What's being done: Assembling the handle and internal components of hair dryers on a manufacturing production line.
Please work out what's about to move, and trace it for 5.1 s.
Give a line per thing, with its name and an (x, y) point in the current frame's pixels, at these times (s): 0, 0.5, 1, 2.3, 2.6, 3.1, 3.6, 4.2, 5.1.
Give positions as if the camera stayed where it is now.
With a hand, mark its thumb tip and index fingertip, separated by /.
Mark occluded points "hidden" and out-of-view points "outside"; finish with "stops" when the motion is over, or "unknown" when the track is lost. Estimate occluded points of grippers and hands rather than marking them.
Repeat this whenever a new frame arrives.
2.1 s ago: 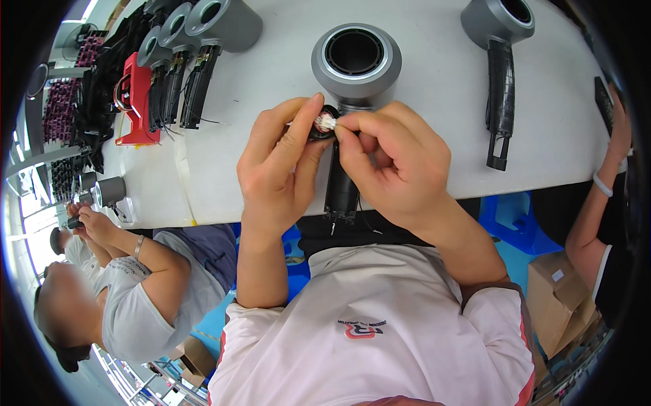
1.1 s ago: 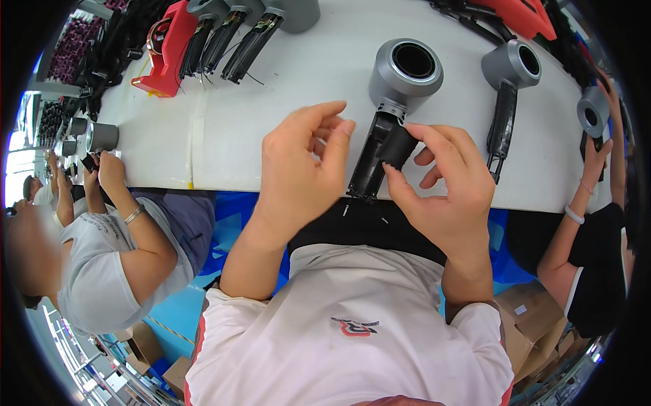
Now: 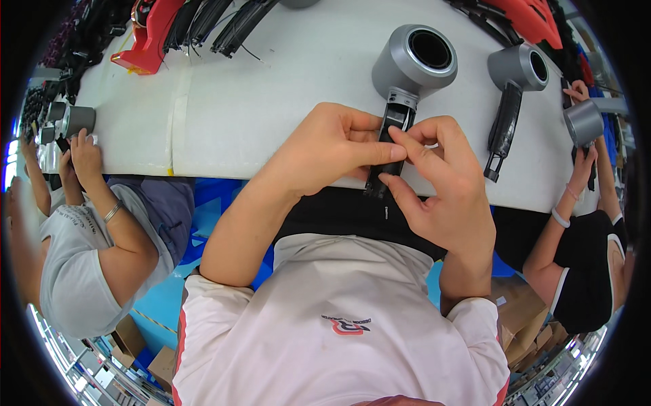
grey hair dryer body with black handle: (403, 97) (406, 93) (405, 102) (364, 82) (364, 75) (376, 81) (385, 85) (383, 74) (391, 76)
black cylindrical motor: (390, 157) (397, 150) (396, 161) (354, 148) (354, 139) (380, 144) (390, 144) (398, 131) (410, 130)
left hand: (398, 152)/(398, 143) (405, 146)/(402, 138) (400, 184)/(409, 145) (350, 136)/(375, 123) (346, 126)/(376, 119) (369, 127)/(390, 119) (387, 134)/(394, 130) (398, 117)/(397, 125) (419, 123)/(410, 126)
right hand: (398, 177)/(396, 133) (408, 171)/(412, 134) (400, 184)/(410, 148) (387, 177)/(382, 156) (396, 193)/(396, 179) (412, 206)/(417, 201) (410, 196)/(416, 197) (410, 184)/(422, 180) (407, 191)/(416, 184)

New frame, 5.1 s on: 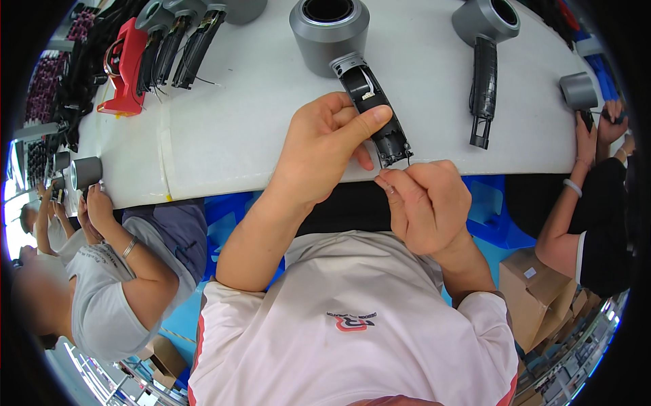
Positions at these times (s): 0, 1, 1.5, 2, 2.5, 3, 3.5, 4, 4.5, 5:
grey hair dryer body with black handle: (348, 65) (352, 67) (342, 63) (334, 62) (339, 68) (344, 67) (344, 71) (342, 72) (351, 69) (357, 68)
black cylindrical motor: (378, 115) (384, 115) (370, 112) (355, 117) (357, 121) (363, 120) (360, 126) (360, 127) hidden hidden
black handle cover: hidden hidden hidden hidden hidden hidden (443, 88) (425, 84) (351, 115) (347, 114)
left hand: (383, 106)/(380, 110) (390, 116)/(389, 114) (370, 109)/(375, 114) (352, 108)/(364, 114) (359, 119)/(369, 121) (369, 120)/(372, 118) (369, 126)/(366, 129) (369, 127)/(369, 120) (363, 122)/(382, 119) (356, 117)/(386, 119)
right hand: (389, 178)/(394, 170) (400, 169)/(406, 166) (386, 179)/(395, 169) (372, 169)/(383, 163) (393, 157)/(399, 149) outside (435, 34)/(428, 24) (423, 95)/(437, 75) (376, 135)/(378, 93) (370, 136)/(371, 95)

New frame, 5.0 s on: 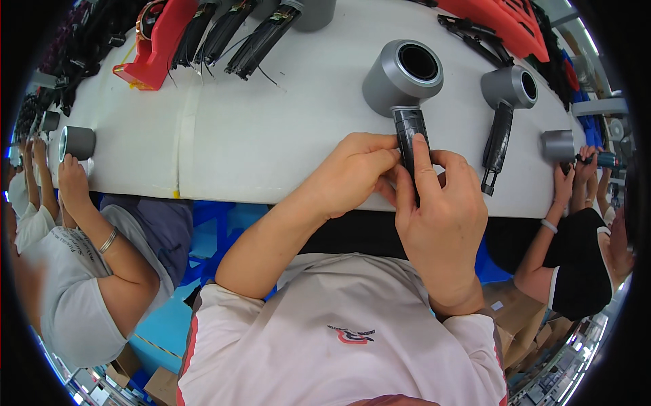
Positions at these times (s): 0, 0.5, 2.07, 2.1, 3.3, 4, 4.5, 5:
grey hair dryer body with black handle: (406, 109) (403, 111) (478, 92) (478, 88) stops
black handle cover: (414, 154) (412, 178) (470, 134) stops
grey hair dryer body with black handle: (288, 13) (288, 13) (288, 13) (288, 13) (294, 17) (365, 48) (366, 123) (365, 128)
black cylindrical motor: hidden hidden hidden hidden hidden hidden (423, 177) (361, 191)
left hand: (397, 154)/(418, 159) (414, 152)/(418, 159) (465, 119)/(455, 124) (466, 114)/(456, 120) (277, 56)/(267, 22) (365, 80)/(364, 63) (355, 160)/(364, 145) (364, 217)/(350, 163)
right hand: (408, 173)/(420, 138) (424, 170)/(416, 140) (442, 171)/(476, 156) (443, 170)/(478, 155) outside unknown

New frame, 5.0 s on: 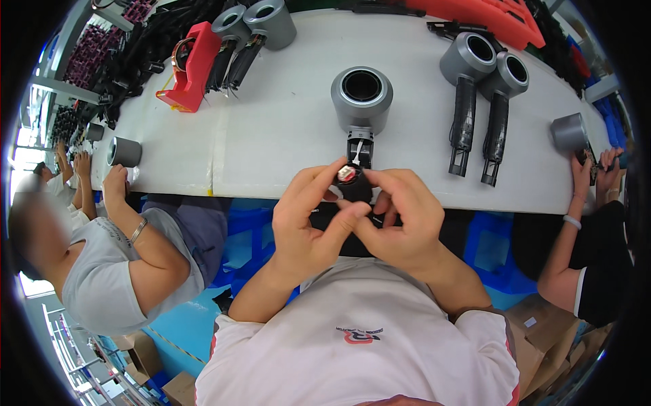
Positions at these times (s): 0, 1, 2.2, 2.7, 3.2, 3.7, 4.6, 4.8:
grey hair dryer body with black handle: (360, 133) (360, 133) (360, 133) (360, 133) (360, 133) (364, 134) (358, 126) (322, 122)
black cylindrical motor: (353, 183) (336, 160) (339, 153) (342, 151) (363, 164) (364, 183) (358, 180) (335, 187)
left hand: (358, 206)/(341, 159) (349, 175)/(338, 136) (345, 169)/(336, 128) (347, 166)/(344, 126) (318, 153)/(325, 137) (351, 173)/(370, 167) (356, 181)/(367, 165) (319, 190)/(355, 151)
right hand: (353, 203)/(368, 173) (360, 161)/(356, 147) (360, 154)/(360, 147) (359, 152)/(358, 145) (369, 183)/(374, 146) (378, 195)/(373, 159) (387, 186)/(376, 157) (384, 183)/(385, 162)

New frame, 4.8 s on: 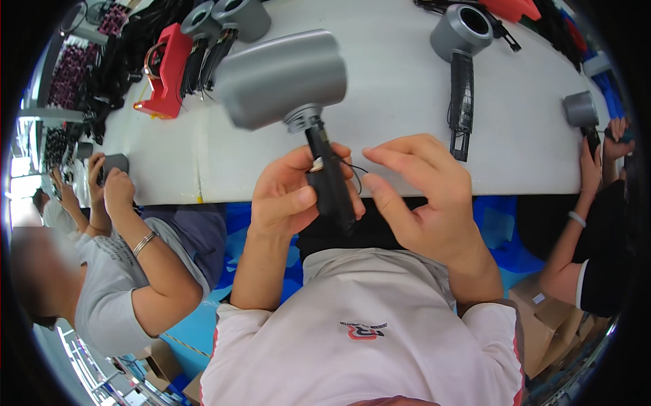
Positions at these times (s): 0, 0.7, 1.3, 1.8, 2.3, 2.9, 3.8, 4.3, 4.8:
grey hair dryer body with black handle: (303, 117) (311, 99) (315, 105) (326, 104) (333, 104) (329, 93) (346, 92) stops
black cylindrical motor: (324, 187) (325, 150) (334, 154) (341, 155) (352, 152) (359, 135) (379, 132) (379, 131) (373, 129)
left hand: (307, 193)/(345, 143) (311, 149)/(337, 130) (316, 149)/(343, 132) (328, 149)/(351, 135) (350, 146)/(354, 138) (350, 123)/(366, 133) (387, 127)/(386, 125) (387, 127)/(387, 126) (381, 124)/(383, 125)
right hand: (379, 177)/(378, 155) (376, 189)/(371, 174) (384, 193)/(382, 186) (383, 199)/(386, 196) (377, 192)/(386, 191) (400, 178)/(406, 168) (399, 190)/(407, 181) (405, 176)/(414, 172) (415, 176)/(432, 151)

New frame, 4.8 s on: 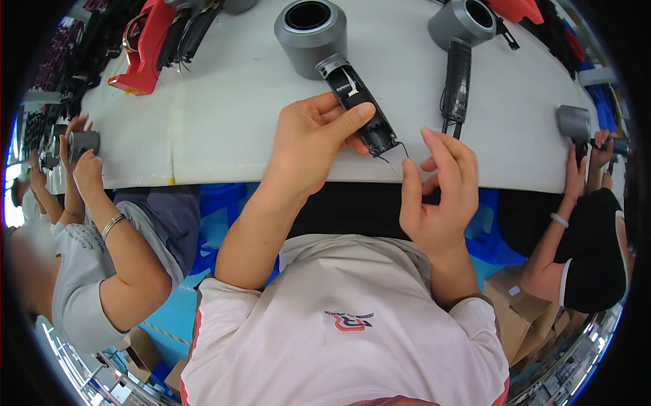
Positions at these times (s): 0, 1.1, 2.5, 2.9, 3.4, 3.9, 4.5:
right hand: (403, 162)/(425, 137) (402, 154)/(399, 139) (389, 162)/(396, 154) (390, 168)/(392, 159) (383, 172)/(390, 165) (380, 174)/(383, 168) (493, 27)/(506, 26)

